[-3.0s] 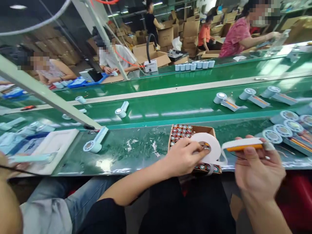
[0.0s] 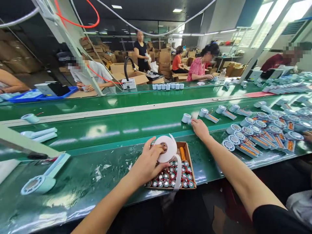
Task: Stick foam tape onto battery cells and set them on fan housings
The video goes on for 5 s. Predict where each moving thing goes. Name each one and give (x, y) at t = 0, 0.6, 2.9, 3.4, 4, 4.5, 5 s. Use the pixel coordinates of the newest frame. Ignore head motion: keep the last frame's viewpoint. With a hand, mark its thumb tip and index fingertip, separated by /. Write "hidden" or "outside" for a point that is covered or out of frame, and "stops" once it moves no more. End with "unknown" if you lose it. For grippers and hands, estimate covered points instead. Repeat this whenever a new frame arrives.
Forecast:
white foam tape roll: (164, 148) (141, 147) (185, 185) (153, 160) stops
light blue fan housing: (190, 120) (203, 114) stops
light blue fan housing: (46, 175) (46, 175) (46, 175) (58, 168) (165, 127) stops
orange battery cell: hidden hidden (239, 148) (214, 135) (194, 125) (172, 124) hidden
left hand: (167, 162)/(167, 153) (142, 162)/(143, 153) (172, 202)/(180, 192) (75, 168)/(69, 168) (162, 132)/(164, 132) (168, 123)/(166, 125) (168, 121)/(168, 121)
right hand: (191, 125)/(189, 123) (174, 177)/(175, 179) (230, 144)/(245, 145) unknown

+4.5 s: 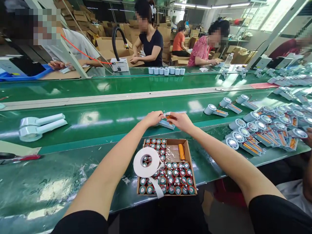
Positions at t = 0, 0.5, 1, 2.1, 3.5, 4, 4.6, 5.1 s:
white foam tape roll: (146, 161) (146, 161) (143, 156) (156, 187) (157, 166) (155, 163) stops
light blue fan housing: (165, 122) (164, 121) (189, 112) (223, 113) stops
light blue fan housing: (41, 131) (41, 131) (41, 131) (41, 131) (41, 131) (72, 133) (155, 127) (159, 123)
orange battery cell: (170, 119) hidden hidden (228, 123) stops
orange battery cell: (181, 151) (181, 151) (181, 151) (195, 188) (282, 162) (226, 138) (185, 120) hidden
left hand: (165, 116)/(163, 118) (166, 115)/(165, 114) (139, 178)/(142, 166) (144, 201)/(156, 199) (166, 188)/(166, 173) (87, 129)/(82, 126) (149, 131)/(152, 127) (157, 119)/(156, 119)
right hand: (168, 121)/(166, 118) (168, 126)/(168, 125) (186, 114)/(187, 113) (194, 194)/(190, 190) (275, 165)/(292, 162) unknown

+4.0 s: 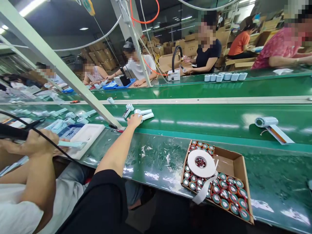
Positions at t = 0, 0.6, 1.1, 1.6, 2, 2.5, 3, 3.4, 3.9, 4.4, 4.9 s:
white foam tape roll: (201, 162) (201, 162) (201, 162) (201, 162) (202, 151) (197, 156) (165, 147) (173, 153) (190, 165) (219, 179) (207, 172)
light blue fan housing: (143, 117) (202, 125) (210, 122) (211, 116) (275, 106) (292, 126) stops
orange battery cell: outside (246, 123) hidden hidden hidden (295, 131) stops
orange battery cell: hidden hidden hidden hidden hidden hidden hidden hidden (263, 179) (261, 200) hidden
left hand: (150, 117)/(147, 114) (194, 129)/(197, 126) (205, 119)/(203, 120) (223, 113)/(218, 115) (194, 159)/(206, 147) (194, 174)/(197, 163) (169, 160)/(169, 153) (175, 166)/(175, 159) (186, 176)/(189, 171) (198, 180)/(212, 184) (208, 184)/(208, 173)

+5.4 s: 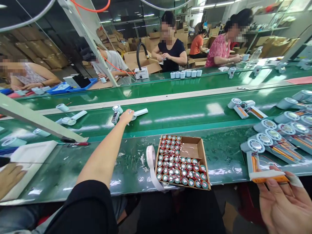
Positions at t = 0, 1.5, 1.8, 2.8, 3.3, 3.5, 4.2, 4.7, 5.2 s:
white foam tape roll: (151, 157) (151, 157) (151, 157) (136, 177) (130, 177) (131, 175) (139, 173) stops
light blue fan housing: (136, 114) (178, 123) (182, 120) (186, 129) stops
orange battery cell: (270, 179) hidden (185, 120) (193, 129) stops
left hand: (143, 113)/(140, 109) (180, 119)/(179, 119) (174, 125)/(175, 118) (148, 189)/(147, 168) (143, 183)/(140, 173) (143, 180)/(141, 171) (147, 177)/(146, 171) stops
right hand: (268, 176)/(285, 171) (182, 126)/(180, 125) (189, 124)/(185, 122) outside (199, 155)/(193, 153) (194, 150)/(188, 146) (191, 148)/(189, 145) (189, 150)/(185, 145) (189, 150)/(188, 147)

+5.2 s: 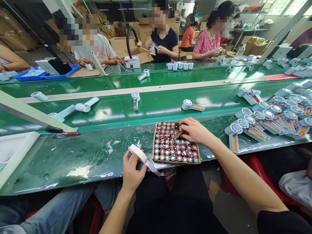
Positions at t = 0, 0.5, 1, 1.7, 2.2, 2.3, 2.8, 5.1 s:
white foam tape roll: (138, 154) (139, 154) (140, 152) (140, 154) (160, 161) (162, 161) (167, 158) hidden
light blue fan housing: (62, 114) (62, 114) (62, 114) (62, 114) (62, 114) (62, 114) (62, 114) (155, 109)
orange battery cell: hidden hidden hidden (180, 132) (185, 148) (186, 149) (185, 161) hidden
brown cardboard divider: (179, 133) (177, 133) (259, 190) hidden hidden hidden hidden hidden
left hand: (145, 160)/(144, 155) (145, 160)/(146, 157) (146, 159)/(147, 155) (146, 160)/(147, 156) (156, 171)/(163, 166) (158, 170)/(166, 165) (161, 167)/(168, 165) (162, 109)/(160, 111)
right hand: (181, 135)/(180, 132) (185, 127)/(187, 127) (229, 136)/(221, 127) (181, 133)/(179, 128) (188, 159)/(187, 159) (187, 162)/(186, 159) (185, 166)/(181, 149) unknown

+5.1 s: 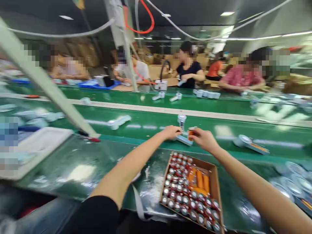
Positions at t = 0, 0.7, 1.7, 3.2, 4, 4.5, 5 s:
white foam tape roll: hidden (133, 165) (138, 169) (178, 196) (184, 214) (145, 178) (145, 178)
light blue fan housing: (182, 138) (186, 136) (223, 140) (248, 148) stops
light blue fan housing: (118, 122) (118, 122) (118, 122) (118, 122) (118, 122) (148, 128) (196, 143)
orange battery cell: hidden (191, 138) hidden (261, 161) (261, 161) (261, 161) hidden
orange battery cell: hidden hidden hidden (216, 189) outside (272, 175) (241, 151)
left hand: (187, 136)/(185, 136) (190, 133)/(186, 132) (133, 183)/(139, 172) (163, 203)/(182, 206) (176, 221)/(188, 215) (153, 130)/(151, 126) (193, 145)/(191, 142)

